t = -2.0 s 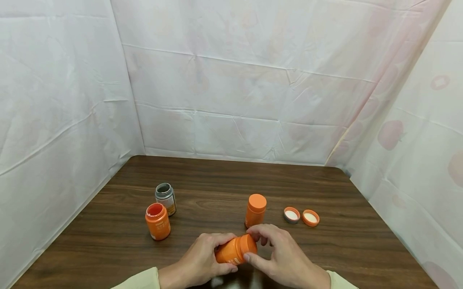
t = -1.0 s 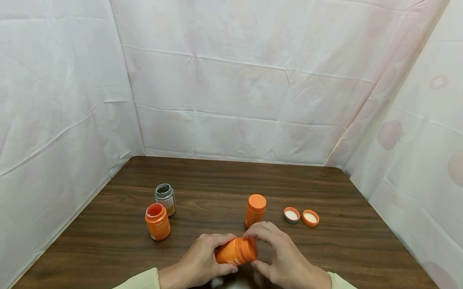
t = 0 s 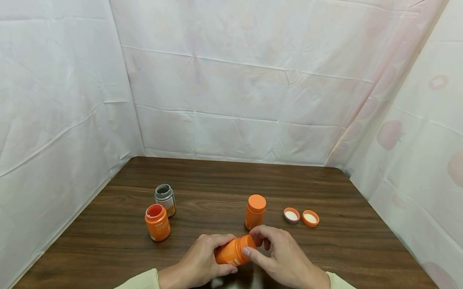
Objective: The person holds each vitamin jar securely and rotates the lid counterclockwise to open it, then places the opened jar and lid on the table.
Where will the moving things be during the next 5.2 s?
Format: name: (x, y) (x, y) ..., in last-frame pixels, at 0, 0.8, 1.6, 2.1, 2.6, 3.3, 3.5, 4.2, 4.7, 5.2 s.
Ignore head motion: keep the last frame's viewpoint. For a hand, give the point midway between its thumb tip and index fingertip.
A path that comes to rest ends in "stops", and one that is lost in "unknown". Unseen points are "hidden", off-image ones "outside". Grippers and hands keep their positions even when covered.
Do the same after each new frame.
orange vitamin jar: (229, 253) (229, 253) (229, 253) (230, 254) (231, 253) (233, 252) (233, 252) (233, 250) (232, 246) (229, 240)
orange jar lid: (247, 246) (248, 247) (249, 246) (248, 246) (251, 248) (261, 247) (262, 247) (267, 244) (269, 243) (272, 243)
left hand: (238, 260) (238, 261) (238, 261) (239, 261) (238, 261) (239, 261) (239, 261) (238, 257) (237, 253) (234, 245)
right hand: (244, 248) (244, 251) (243, 249) (243, 249) (248, 255) (258, 253) (260, 252) (263, 248) (266, 247) (272, 248)

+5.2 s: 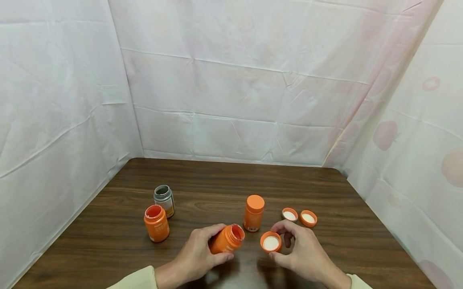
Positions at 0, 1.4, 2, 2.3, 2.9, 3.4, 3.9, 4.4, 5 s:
orange vitamin jar: (228, 240) (210, 215) (204, 209) (202, 207) (197, 203) (195, 199) (195, 197) (193, 198) (191, 201)
orange jar lid: (271, 242) (288, 233) (298, 229) (303, 229) (312, 231) (316, 234) stops
left hand: (232, 245) (213, 218) (205, 211) (202, 208) (199, 205) (196, 200) (195, 199) (192, 200) (194, 193)
right hand: (271, 247) (289, 238) (299, 233) (304, 233) (313, 234) (317, 237) (319, 240) (317, 235) (311, 232)

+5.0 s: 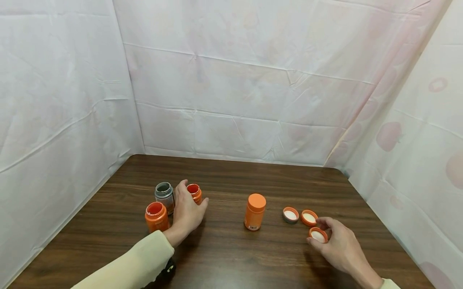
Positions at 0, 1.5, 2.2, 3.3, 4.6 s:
left hand: (195, 191) (227, 205) (238, 213) (252, 211) (257, 211)
right hand: (312, 232) (287, 237) (281, 247) (274, 254) (274, 253)

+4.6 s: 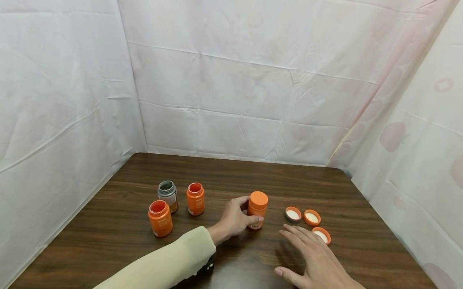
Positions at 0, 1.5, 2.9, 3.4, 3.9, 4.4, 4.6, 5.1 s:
orange vitamin jar: (256, 214) (242, 220) (237, 233) (236, 239) (235, 242) stops
orange jar lid: (259, 199) (247, 207) (249, 224) (249, 231) (249, 234) (249, 236) stops
left hand: (260, 211) (246, 217) (243, 236) (243, 244) (242, 247) (242, 249) stops
right hand: (277, 252) (276, 248) (273, 240) (268, 239) (261, 237) (253, 236) (251, 237) (246, 239)

